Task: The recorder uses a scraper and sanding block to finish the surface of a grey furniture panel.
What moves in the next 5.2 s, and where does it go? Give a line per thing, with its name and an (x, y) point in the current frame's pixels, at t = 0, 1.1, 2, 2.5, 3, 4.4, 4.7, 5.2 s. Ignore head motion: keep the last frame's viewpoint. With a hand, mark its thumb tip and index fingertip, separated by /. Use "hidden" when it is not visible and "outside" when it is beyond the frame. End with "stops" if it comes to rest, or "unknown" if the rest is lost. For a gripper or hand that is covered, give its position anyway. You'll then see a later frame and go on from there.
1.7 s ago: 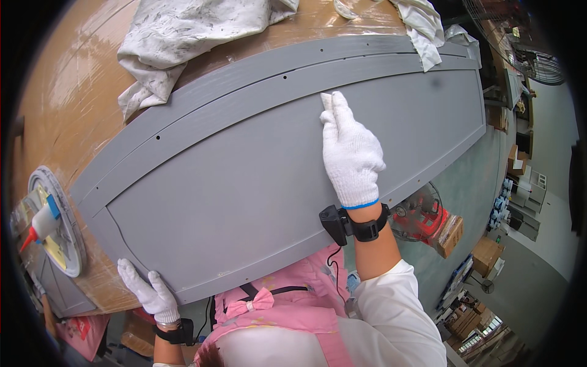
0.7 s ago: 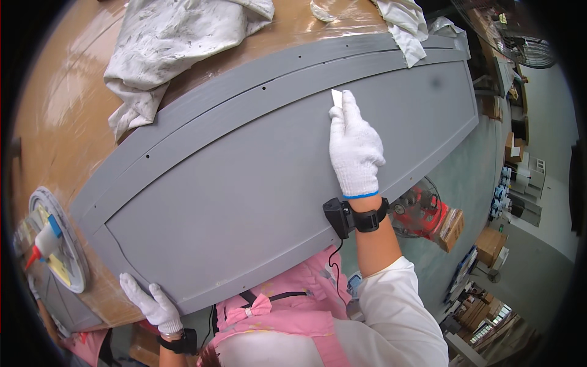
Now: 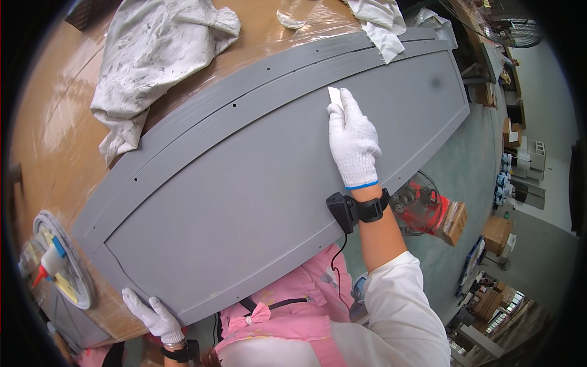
flat metal scraper blade: (335, 95) (328, 94) (353, 87) (229, 157) (243, 147) (221, 164) (212, 169) (197, 188)
left hand: (151, 299)/(128, 291) (149, 299)/(127, 291) (149, 299)/(128, 291) (151, 297)/(129, 289) (154, 297)/(130, 288) (144, 295)/(123, 279) stops
right hand: (329, 108)/(341, 90) (327, 108)/(335, 90) (349, 99)/(363, 82) (245, 171)/(246, 132) (253, 159)/(264, 126) (220, 184)/(234, 153) (209, 187)/(227, 156) (198, 208)/(198, 175)

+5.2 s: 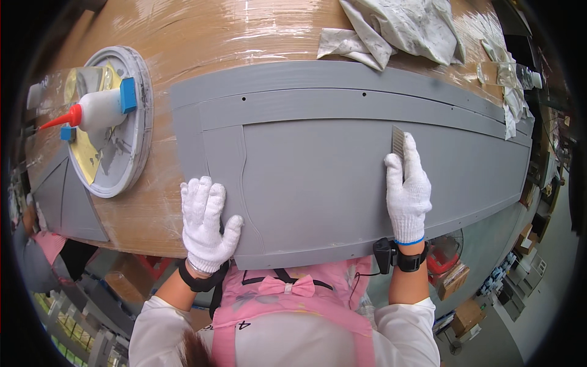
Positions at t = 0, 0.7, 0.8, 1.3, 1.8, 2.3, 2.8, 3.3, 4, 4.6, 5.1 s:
flat metal scraper blade: (397, 143) (420, 179) (402, 200) (337, 232) (329, 259) (345, 248) (367, 224) (383, 217) (401, 199) (492, 203) (479, 238)
left hand: (232, 218)/(218, 186) (287, 243)/(286, 217) (282, 243)/(286, 218) (250, 265)/(255, 238) (277, 285)/(281, 264) (259, 280)/(245, 267) (257, 281)/(241, 266) (256, 277)/(231, 258) (249, 277)/(213, 255) (310, 256)/(300, 225) (366, 233)/(357, 193)
right hand: (386, 158)/(404, 134) (426, 192)/(429, 169) (416, 211)/(411, 191) (372, 236)/(349, 220) (363, 259)/(343, 248) (378, 243)/(356, 234) (391, 228)/(384, 219) (402, 222)/(396, 213) (415, 208)/(409, 192) (489, 218)/(492, 205) (476, 249)/(479, 240)

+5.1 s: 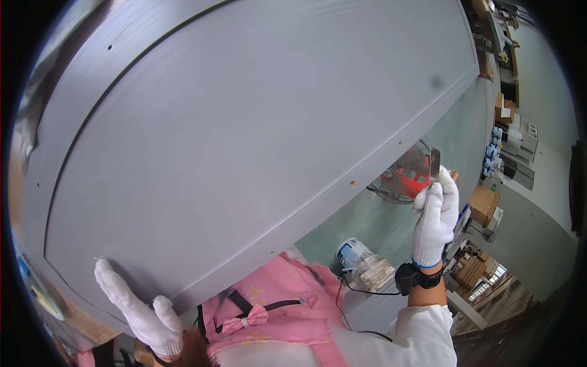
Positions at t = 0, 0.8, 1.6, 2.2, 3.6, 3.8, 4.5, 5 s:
flat metal scraper blade: (435, 163) (450, 143) (456, 130) hidden (401, 188) (345, 216) hidden hidden
left hand: (157, 294)/(106, 268) (238, 226)/(173, 198) (428, 48)/(425, 10) (465, 85)/(449, 43) (240, 270)/(186, 254) (179, 299)/(137, 293) (161, 305)/(133, 309) (150, 315)/(131, 310)
right hand: (437, 187)/(437, 167) (445, 164)/(443, 153) (455, 140)/(451, 136) (454, 136)/(449, 131) (412, 180)/(400, 172) (373, 200)/(355, 183) unknown

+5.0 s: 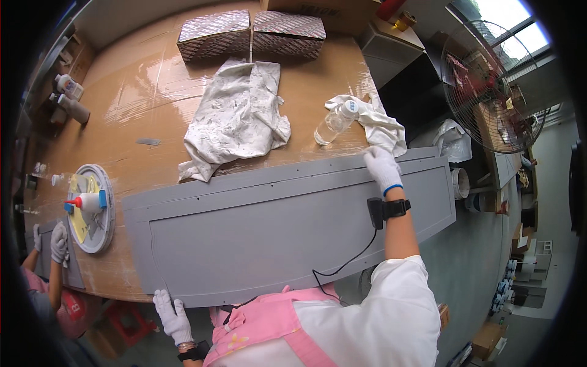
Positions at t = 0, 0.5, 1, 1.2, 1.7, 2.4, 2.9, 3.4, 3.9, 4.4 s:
small white rag: (381, 127) (334, 83) stops
large stained white cloth: (238, 115) (238, 115) (232, 119) (240, 100) (244, 89) stops
blue sanding block: (103, 199) (103, 199) (103, 199) (103, 199) (103, 199) (104, 196) (93, 223) (85, 235) (89, 219) (91, 219)
left hand: (176, 303)/(162, 291) (176, 302)/(160, 289) (186, 302)/(169, 290) (191, 312)/(174, 303) (170, 298)/(177, 299) (167, 303)/(178, 306) (162, 306)/(173, 308) (162, 310)/(171, 311) stops
right hand: (363, 154)/(368, 154) (378, 103)/(382, 99) (233, 173)/(225, 161) (214, 144)/(214, 132) (173, 223)/(162, 205) (113, 199)/(116, 175) (105, 216)/(106, 205) (93, 224)/(85, 216) (94, 208)/(89, 203) (96, 208)/(92, 202)

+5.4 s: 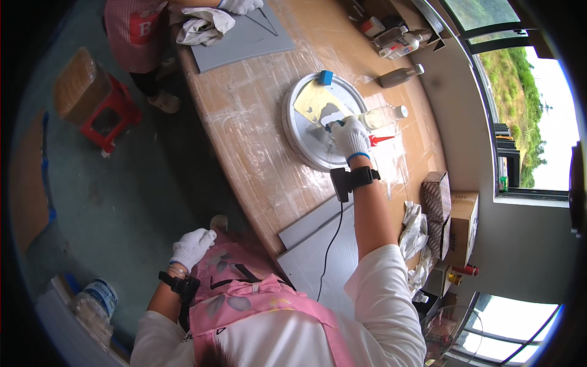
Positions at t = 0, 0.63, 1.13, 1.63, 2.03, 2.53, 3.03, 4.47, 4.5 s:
blue sanding block: (334, 126) (328, 127) (329, 129) (328, 134) (329, 151) (352, 234) (326, 255) (274, 261) (274, 261)
left hand: (211, 233)/(209, 238) (210, 231)/(207, 238) (211, 232)/(208, 239) (211, 235)/(207, 241) (215, 240)/(213, 246) (267, 267)/(263, 266) (290, 267)/(282, 270) (295, 269)/(285, 269) (295, 269)/(285, 268)
right hand: (332, 123)/(344, 125) (326, 126)/(338, 126) (329, 129)/(337, 130) (326, 133)/(336, 132) (342, 152)/(331, 149) (360, 229)/(353, 215) (337, 241)/(333, 235) (286, 251)/(270, 240) (286, 251)/(270, 240)

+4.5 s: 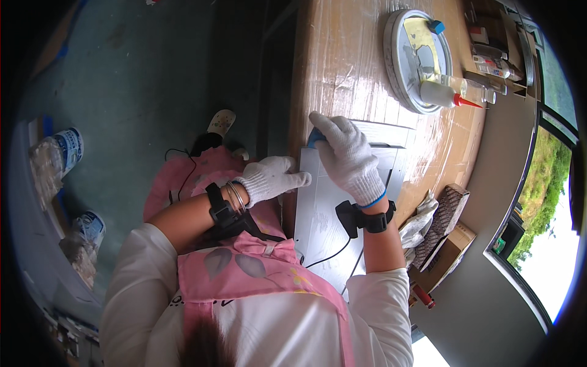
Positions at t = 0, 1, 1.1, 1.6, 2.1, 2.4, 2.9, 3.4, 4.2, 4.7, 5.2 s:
blue sanding block: (316, 138) (375, 144) (371, 143) (382, 142) (398, 141) (404, 143) (410, 149) (400, 174) (377, 242) (363, 260) (347, 294)
left hand: (310, 179)/(292, 177) (303, 175)/(283, 176) (303, 175)/(285, 175) (303, 176)/(291, 173) (298, 173)/(285, 172) (294, 170)/(280, 167) (291, 168)/(279, 164) (293, 165)/(277, 163) (288, 148)/(269, 147) (285, 148)/(263, 144) (284, 230)/(263, 230)
right hand: (322, 144)/(314, 118) (379, 145)/(379, 124) (377, 144)/(377, 123) (389, 146)/(390, 128) (405, 145)/(405, 130) (410, 145)/(411, 131) (415, 151)/(415, 139) (406, 180)/(406, 168) (381, 245)/(385, 238) (366, 263)/(370, 257) (349, 296)/(353, 291)

